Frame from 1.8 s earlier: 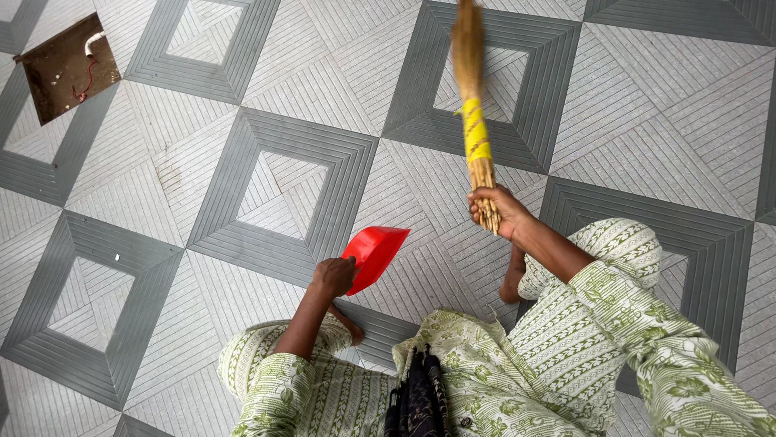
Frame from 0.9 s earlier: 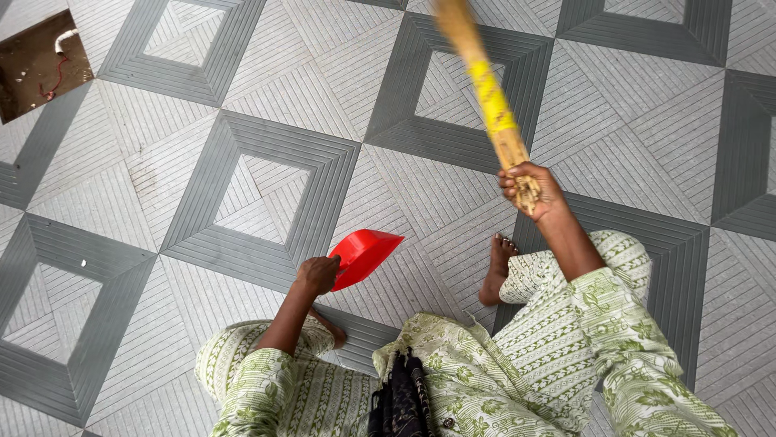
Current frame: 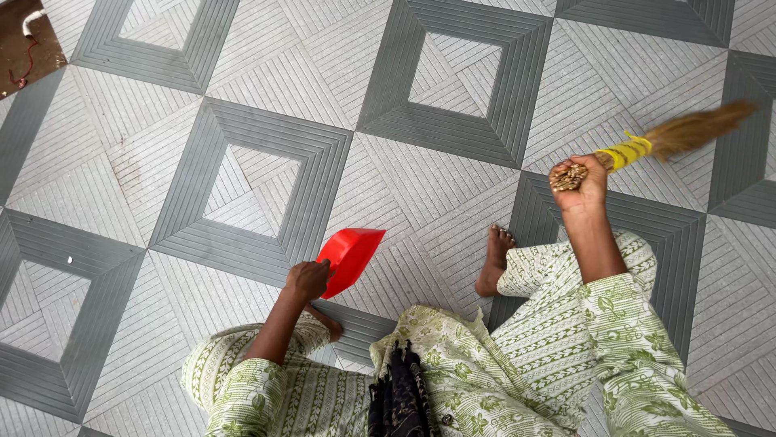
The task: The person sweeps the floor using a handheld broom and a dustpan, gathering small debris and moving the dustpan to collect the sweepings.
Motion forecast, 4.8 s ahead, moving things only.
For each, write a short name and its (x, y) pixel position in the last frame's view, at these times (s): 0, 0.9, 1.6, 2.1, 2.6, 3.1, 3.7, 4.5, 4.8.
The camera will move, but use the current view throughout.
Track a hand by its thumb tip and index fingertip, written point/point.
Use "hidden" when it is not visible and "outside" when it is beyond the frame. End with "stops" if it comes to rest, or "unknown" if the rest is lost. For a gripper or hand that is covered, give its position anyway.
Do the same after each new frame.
straw broom with yellow wrap: (630, 151) (419, 128) (497, 92) (659, 180) (628, 152) (557, 132) (484, 124) (436, 110) (559, 88)
red plastic dustpan: (347, 257) (350, 252) (355, 245) (352, 257) (353, 281) (356, 267) (356, 262) (368, 245) (361, 254)
left hand: (329, 275)/(322, 271) (333, 271)/(324, 273) (328, 266)/(316, 275) (325, 276)/(314, 284) (317, 287)/(312, 277) (329, 287)/(314, 281) (329, 283)/(316, 277) (335, 267)/(330, 259) (330, 273)/(318, 267)
right hand: (575, 155)/(580, 159) (438, 202)/(439, 198) (511, 172)/(502, 164) (581, 170)/(584, 171) (564, 165)/(567, 166) (513, 179)/(516, 179) (478, 201)/(477, 197) (499, 189)/(479, 175) (575, 161)/(560, 152)

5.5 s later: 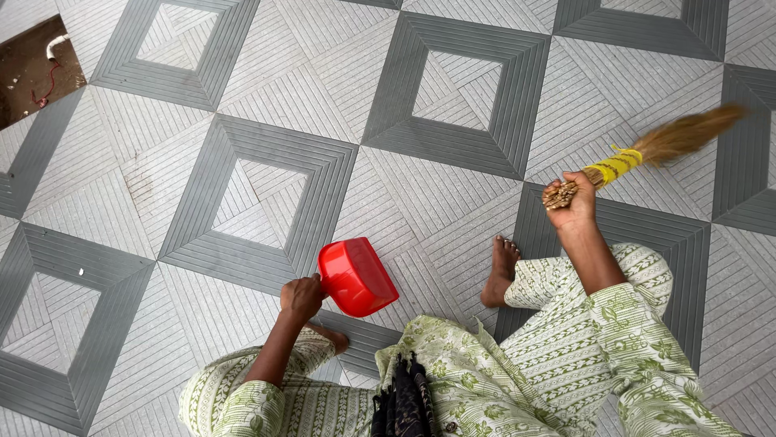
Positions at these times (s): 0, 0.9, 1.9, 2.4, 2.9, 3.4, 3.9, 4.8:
straw broom with yellow wrap: (621, 163) (486, 128) (547, 101) (630, 166) (549, 139) (421, 165) (437, 128) (584, 170)
red plastic dustpan: (355, 277) (352, 288) (372, 283) (353, 288) (369, 277) (361, 280) (363, 276) (359, 285)
left hand: (326, 291)/(315, 288) (328, 301)/(313, 301) (355, 291)/(341, 288) (334, 300)/(321, 299) (345, 294)/(333, 287) (338, 297)/(325, 288) (339, 293)/(327, 283) (332, 300)/(322, 293)
right hand: (564, 174)/(569, 176) (487, 190)/(483, 193) (586, 185)/(566, 183) (578, 181)/(579, 184) (531, 195)/(527, 198) (464, 244)/(459, 231) (489, 206)/(484, 193) (521, 203)/(524, 204)

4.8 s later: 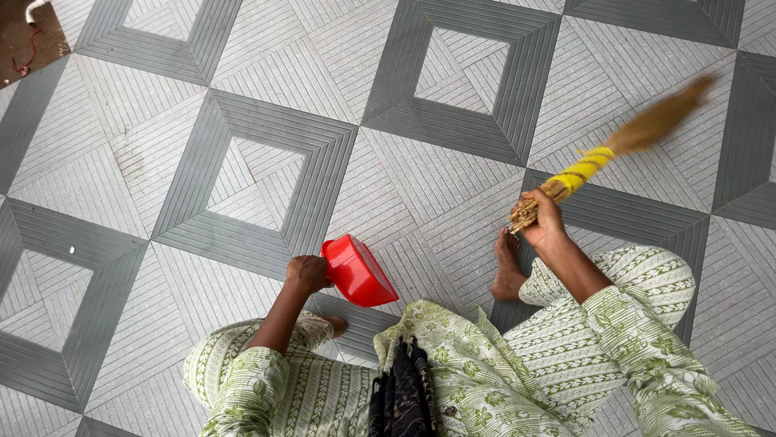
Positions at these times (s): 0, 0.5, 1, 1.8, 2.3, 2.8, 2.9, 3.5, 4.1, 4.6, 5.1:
straw broom with yellow wrap: (592, 163) (454, 138) (448, 119) (519, 131) (504, 126) (431, 140) (416, 144) (583, 105) (620, 158) (509, 129) (403, 151)
red plastic dustpan: (356, 271) (361, 263) (360, 253) (355, 255) (358, 251) (355, 244) (353, 243) (354, 248) (352, 253) (351, 254) (357, 246)
left hand: (329, 285)/(319, 278) (335, 273)/(320, 274) (331, 270)/(318, 276) (329, 271)/(314, 276) (330, 266)/(316, 274) (327, 260)/(316, 264) (327, 259)/(315, 265) (327, 267)/(314, 272) (328, 271)/(312, 278) (328, 272)/(315, 277) (335, 263)/(321, 268)
right hand: (524, 193)/(528, 194) (465, 214)/(465, 212) (477, 206)/(475, 192) (473, 191)/(475, 193) (468, 198)/(473, 197) (444, 218)/(451, 210) (443, 218)/(445, 208) (536, 177)/(541, 170) (550, 172)/(551, 173) (488, 192)/(486, 194) (435, 221)/(434, 220)

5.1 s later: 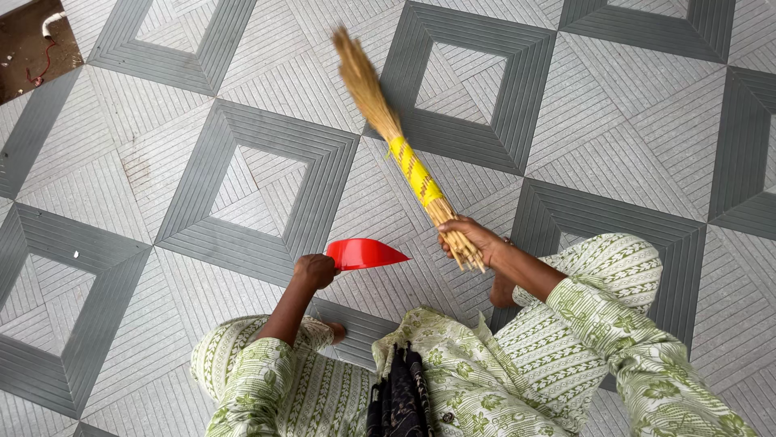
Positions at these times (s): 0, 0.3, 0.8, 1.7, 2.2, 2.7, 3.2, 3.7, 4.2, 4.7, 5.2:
straw broom with yellow wrap: (407, 159) (432, 136) (490, 140) (429, 160) (401, 146) (420, 166) (409, 166) (411, 167) (417, 128) (442, 151) (375, 179)
red plastic dustpan: (361, 254) (359, 253) (342, 248) (389, 277) (375, 276) (378, 280) (387, 281) (376, 282) (304, 222) (116, 255) outside
left hand: (339, 270)/(326, 275) (336, 272)/(322, 277) (318, 269)/(306, 274) (363, 297)/(352, 299) (351, 296)/(341, 298) (352, 301)/(343, 303) (361, 301)/(350, 302) (352, 303)/(341, 303) (290, 259)/(284, 264) (250, 282)/(262, 281) outside
right hand: (439, 228)/(439, 227) (479, 208)/(469, 207) (473, 216)/(475, 215) (452, 240)/(455, 226) (454, 213)/(444, 207) (447, 251)/(451, 233) (432, 239)/(436, 235) (431, 246)/(432, 236) (456, 202)/(448, 197) (440, 228)/(441, 228) (424, 252)/(420, 228)

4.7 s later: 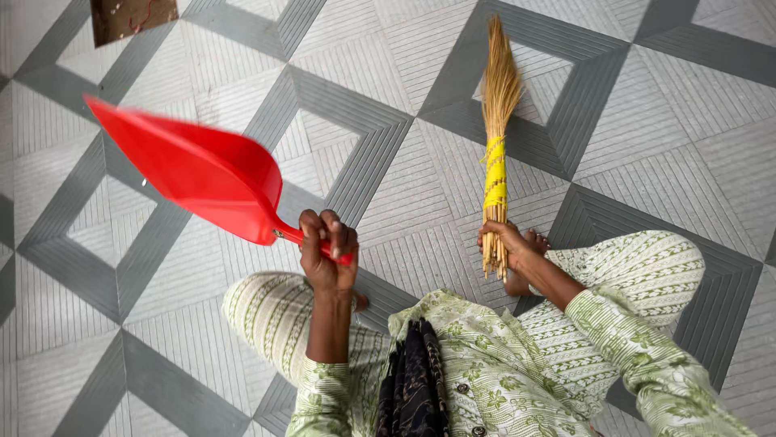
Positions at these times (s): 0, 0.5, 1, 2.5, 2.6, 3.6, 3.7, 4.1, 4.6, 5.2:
straw broom with yellow wrap: (496, 155) (426, 172) (480, 243) (751, 161) (740, 159) (605, 126) (591, 125) (516, 131) (556, 81) (767, 229)
red plastic dustpan: (206, 176) outside outside (270, 173) (272, 175) (310, 157) (319, 153) (338, 146) (345, 146) (327, 172)
left hand: (306, 227)/(316, 230) outside outside (312, 192)/(314, 190) (311, 190)/(314, 188) (346, 187)/(352, 185) (355, 183)/(361, 181) (371, 178)/(378, 178) (375, 180)/(383, 182) (354, 203)/(362, 204)
right hand: (481, 230)/(482, 231) (461, 248)/(461, 227) (581, 265)/(560, 228) (702, 166)/(698, 174) (694, 170)/(689, 173) (571, 166)/(572, 167) (561, 171)/(562, 171) (525, 197)/(521, 197) (576, 162)/(565, 159) (722, 168)/(716, 168)

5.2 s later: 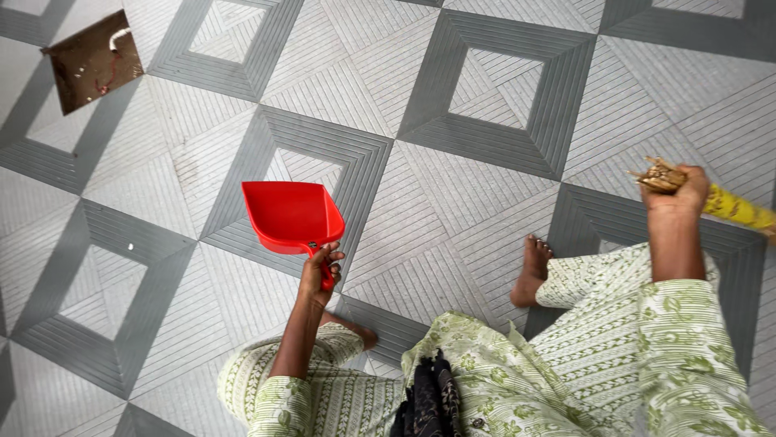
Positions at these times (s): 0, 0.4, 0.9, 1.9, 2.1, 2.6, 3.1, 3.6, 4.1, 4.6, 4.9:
straw broom with yellow wrap: (735, 208) (705, 186) (653, 140) (460, 151) (473, 131) (697, 172) (742, 213) (699, 177) (677, 169) (671, 163) (666, 158)
red plastic dustpan: (295, 218) (309, 209) (330, 206) (367, 177) (367, 176) (355, 193) (343, 211) (319, 218) (385, 240) (389, 230) (382, 232)
left hand: (327, 245)/(336, 244) (340, 244)/(349, 245) (356, 245)/(367, 249) (387, 207)/(400, 214) (388, 204)/(403, 211) (372, 226)/(385, 234) (351, 245)/(365, 256) (341, 249)/(354, 255) (387, 269)/(397, 283) (388, 258)/(396, 275) (382, 262)/(389, 277)
right hand: (680, 154)/(675, 154) (647, 150)/(644, 152) (617, 157)/(618, 156) (507, 209)/(496, 198) (526, 197)/(513, 186) (641, 156)/(641, 160) (687, 169)/(682, 170) (648, 154)/(644, 157) (628, 155)/(627, 160) (623, 157)/(623, 159) (619, 158)/(621, 161)

